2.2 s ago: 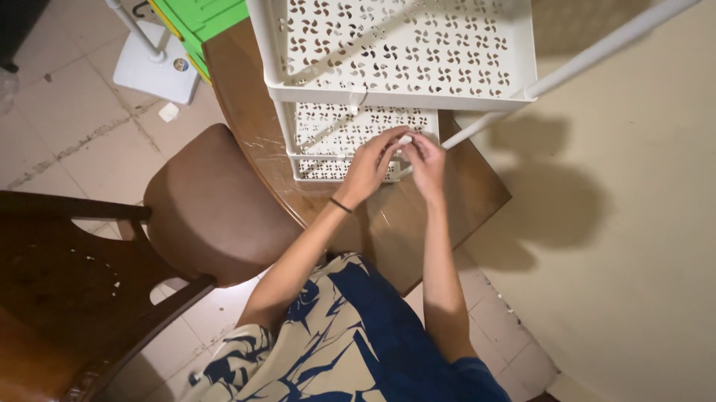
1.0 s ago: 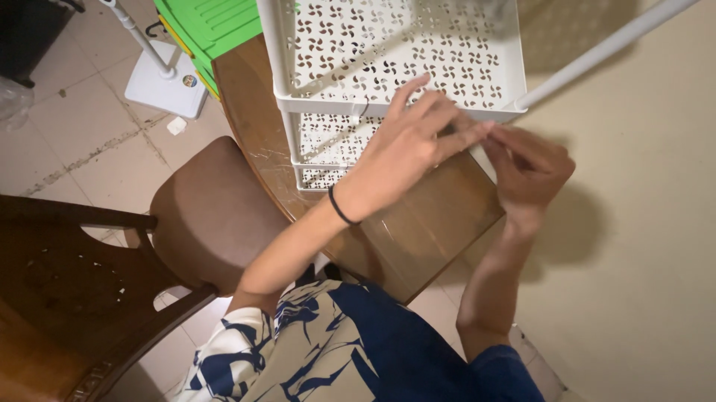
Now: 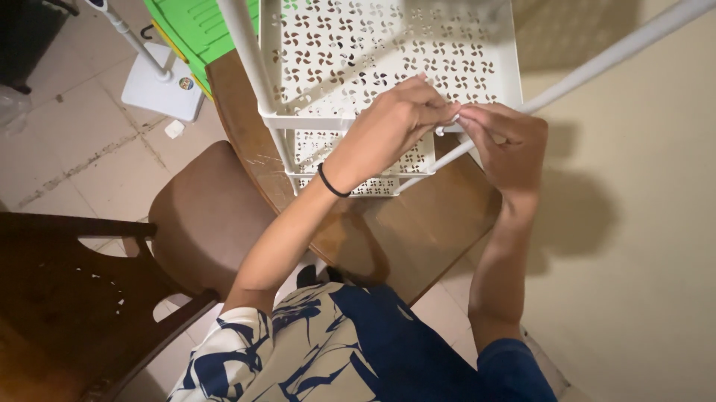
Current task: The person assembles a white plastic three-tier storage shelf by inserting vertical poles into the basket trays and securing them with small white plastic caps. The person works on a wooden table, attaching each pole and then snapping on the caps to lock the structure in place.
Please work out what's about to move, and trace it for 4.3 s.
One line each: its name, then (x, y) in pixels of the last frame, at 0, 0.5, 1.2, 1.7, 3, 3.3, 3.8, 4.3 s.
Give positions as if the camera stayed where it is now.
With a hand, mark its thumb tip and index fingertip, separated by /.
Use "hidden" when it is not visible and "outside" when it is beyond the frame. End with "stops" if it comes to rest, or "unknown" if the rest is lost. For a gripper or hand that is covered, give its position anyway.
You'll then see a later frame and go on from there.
small white plastic hook: (450, 125) (448, 125) (441, 122) (446, 123) (442, 129) (439, 132) stops
left hand: (442, 124)/(459, 110) (434, 127)/(451, 116) (442, 126)/(440, 110) (444, 123)/(438, 107) (448, 127)/(450, 91) (398, 115)/(392, 90) (355, 143)/(359, 115) (342, 136)/(366, 116)
right hand: (466, 117)/(463, 105) (463, 121)/(459, 109) (457, 123)/(454, 108) (460, 124)/(453, 110) (460, 125)/(453, 119) (437, 144)/(449, 121) (436, 140)/(441, 118) (441, 144)/(442, 122)

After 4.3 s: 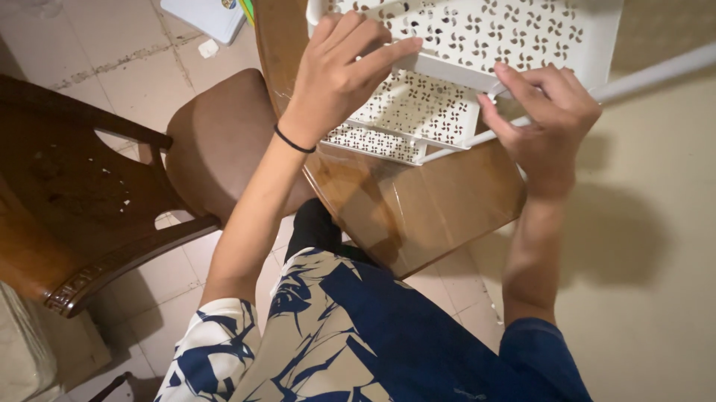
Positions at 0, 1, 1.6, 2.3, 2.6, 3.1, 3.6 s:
small white plastic hook: (496, 88) (529, 100) stops
small white plastic hook: hidden hidden hidden (446, 124) (430, 133) (430, 142) (441, 143)
left hand: (383, 62)/(420, 38) (380, 138)/(382, 126) (387, 130)/(384, 121) (378, 128)/(381, 118) (384, 136)/(385, 125) (377, 134)/(378, 125) (379, 134)/(381, 125)
right hand: (490, 102)/(501, 73) (477, 151)/(479, 143) (447, 101)/(450, 85) (440, 120)/(442, 111) (429, 131)/(427, 123) (423, 145)/(428, 137) (434, 146)/(437, 129)

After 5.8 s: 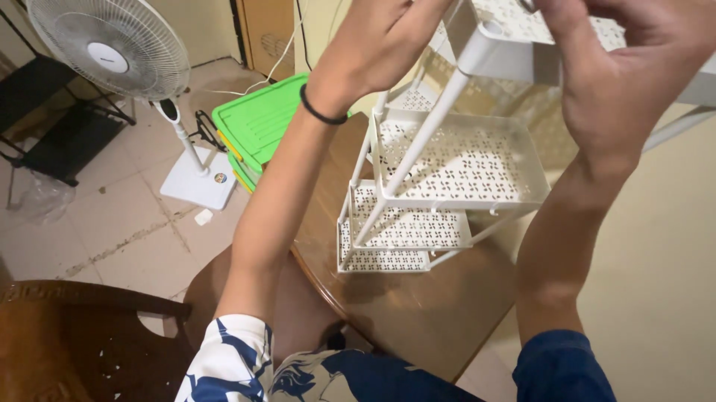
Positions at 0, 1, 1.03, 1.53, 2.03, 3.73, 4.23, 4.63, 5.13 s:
small round white cap: (528, 4) (486, 19) (485, 19) (484, 22) (481, 24) hidden hidden hidden hidden
right hand: (556, 22)/(552, 0) (482, 59)/(496, 12) (479, 63)/(497, 12) (468, 71)/(497, 19) (472, 76)/(498, 22) (515, 229)/(519, 219) (465, 250)/(467, 238) (457, 223)/(456, 215) (439, 206)/(436, 194)

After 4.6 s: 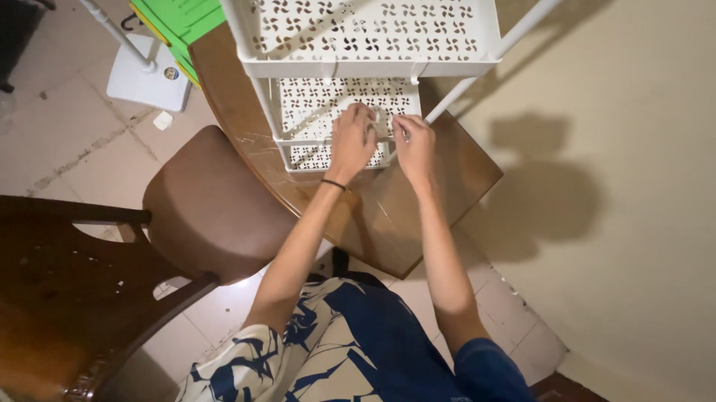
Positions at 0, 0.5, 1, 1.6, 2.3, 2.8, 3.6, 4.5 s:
small round white cap: hidden hidden hidden (389, 119) (612, 91) outside outside outside
left hand: (371, 133)/(371, 120) (367, 122)/(364, 105) (367, 123)/(363, 105) (372, 135)/(383, 125) (612, 112)/(627, 67) outside outside outside
right hand: (394, 124)/(394, 113) (386, 103)/(383, 87) (388, 92)/(385, 87) (387, 123)/(388, 111) (609, 100)/(630, 85) outside outside outside

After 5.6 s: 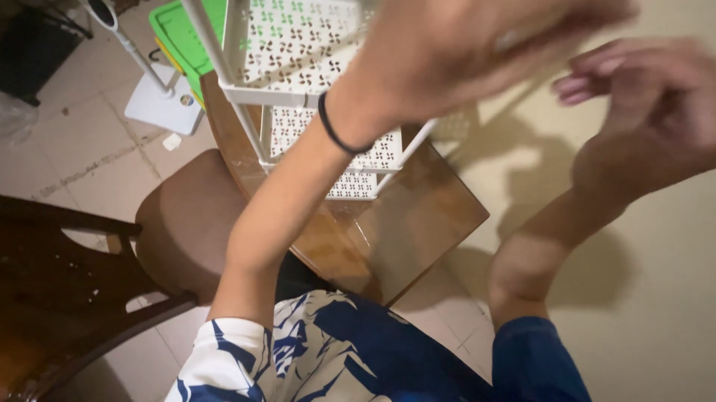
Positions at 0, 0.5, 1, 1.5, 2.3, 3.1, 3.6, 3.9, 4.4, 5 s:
white plastic tiered shelf: (313, 73) (313, 73) (313, 73) (313, 73) (313, 73) (318, 82) (288, 82) (276, 90) (277, 64) (263, 53)
small round white cap: hidden hidden hidden hidden hidden hidden hidden (409, 168) (345, 171) (284, 181)
right hand: (645, 65)/(616, 74) (383, 168)/(380, 161) (368, 131)/(371, 120) (376, 126)/(380, 118) (401, 174)/(431, 140) (391, 205)/(414, 169) (350, 236)/(348, 205) (413, 166)/(445, 108) (347, 165)/(349, 112) (286, 183)/(298, 124)

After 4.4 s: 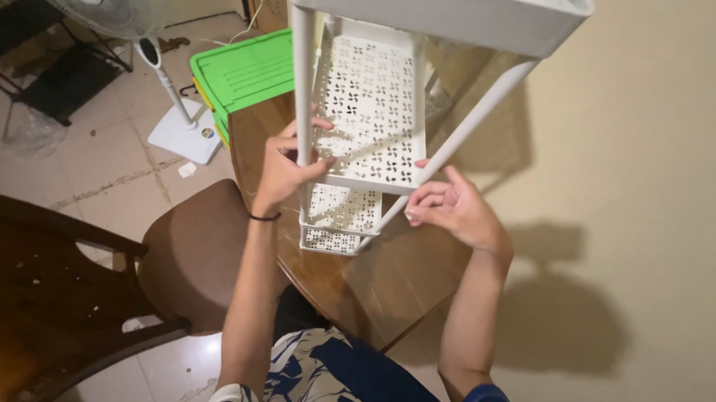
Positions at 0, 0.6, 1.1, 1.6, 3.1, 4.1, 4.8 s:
white plastic tiered shelf: (367, 123) (354, 113) (344, 115) (344, 115) (344, 115) (344, 115) (361, 131)
small round white cap: (412, 216) (354, 220) (532, 137) (484, 12) (477, 50) (480, 18) hidden
left hand: (329, 163)/(316, 166) (303, 131)/(297, 116) (325, 110)/(263, 45) unknown
right hand: (416, 210)/(417, 165) (358, 222)/(369, 172) (531, 141)/(535, 131) (491, 16)/outside (463, 71)/(482, 34) (489, 55)/(513, 19) (447, 126)/(428, 145)

